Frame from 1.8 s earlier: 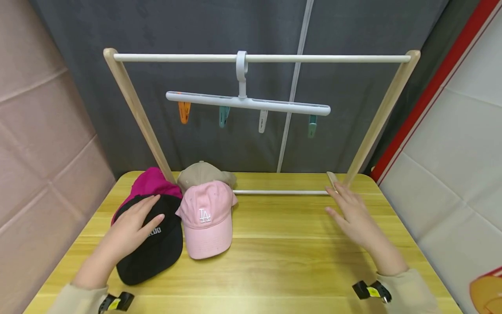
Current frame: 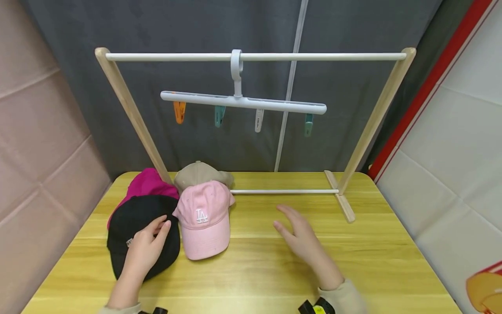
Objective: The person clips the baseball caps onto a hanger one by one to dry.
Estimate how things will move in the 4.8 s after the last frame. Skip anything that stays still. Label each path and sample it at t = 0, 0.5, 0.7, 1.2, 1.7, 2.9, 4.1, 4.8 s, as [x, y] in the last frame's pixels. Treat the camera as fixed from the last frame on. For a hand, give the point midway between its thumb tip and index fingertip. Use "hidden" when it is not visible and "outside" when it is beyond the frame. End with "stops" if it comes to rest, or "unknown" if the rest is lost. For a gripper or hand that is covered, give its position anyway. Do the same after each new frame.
left hand: [165, 221] [167, 223] [170, 224] [174, 226] [179, 225] [181, 224] stops
right hand: [275, 216] [262, 224] [257, 227] [245, 228] [238, 231] [225, 234] stops

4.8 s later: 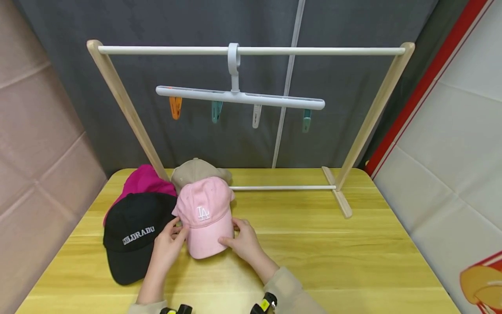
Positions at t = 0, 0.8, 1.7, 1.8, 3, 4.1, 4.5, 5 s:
light pink LA baseball cap: [205, 215] [210, 217] [222, 213] [223, 212] [243, 204] [257, 200] [260, 199] [262, 196]
left hand: [182, 223] [187, 225] [202, 222] [203, 221] [223, 217] [235, 213] [238, 212] [241, 208]
right hand: [224, 230] [230, 229] [242, 225] [243, 225] [265, 219] [278, 215] [280, 213] [284, 212]

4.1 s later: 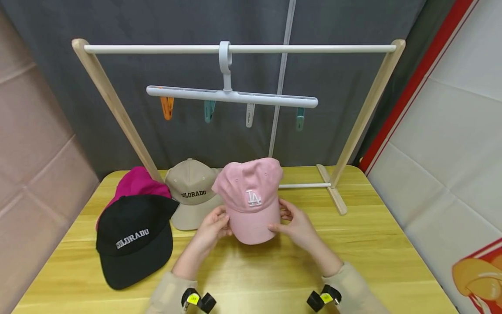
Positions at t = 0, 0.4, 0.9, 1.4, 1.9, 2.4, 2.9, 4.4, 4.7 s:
light pink LA baseball cap: [252, 200] [255, 198] [257, 195] [260, 194] [261, 193] [262, 191] [264, 191] stops
left hand: [230, 213] [234, 212] [236, 208] [238, 207] [239, 204] [239, 203] [241, 202] [243, 200] [244, 199]
right hand: [273, 214] [276, 212] [279, 211] [282, 208] [286, 203] [307, 174] [315, 148] [300, 116] [300, 114]

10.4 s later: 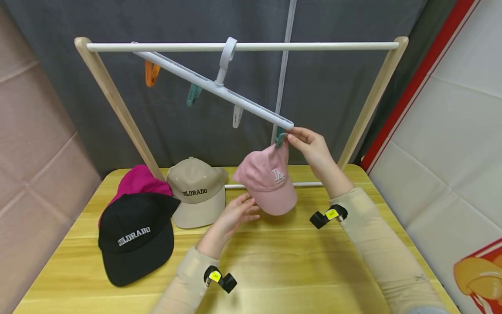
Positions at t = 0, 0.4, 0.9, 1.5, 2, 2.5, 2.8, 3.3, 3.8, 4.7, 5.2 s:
left hand: [255, 197] [253, 198] [249, 200] [242, 202] [228, 203] [214, 202] [205, 202] [190, 204] [184, 205] [181, 208] [180, 208]
right hand: [288, 133] [286, 135] [286, 140] [283, 149] [277, 161] [270, 173] [264, 181] [254, 193] [248, 200] [237, 206] [233, 207]

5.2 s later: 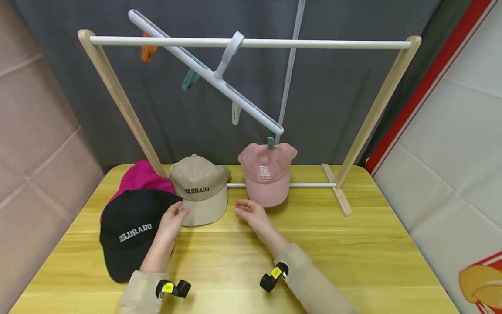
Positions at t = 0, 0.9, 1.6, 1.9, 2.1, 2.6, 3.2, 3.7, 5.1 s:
beige Colorado baseball cap: [198, 189] [200, 189] [202, 190] [203, 190] [203, 191] [206, 190] stops

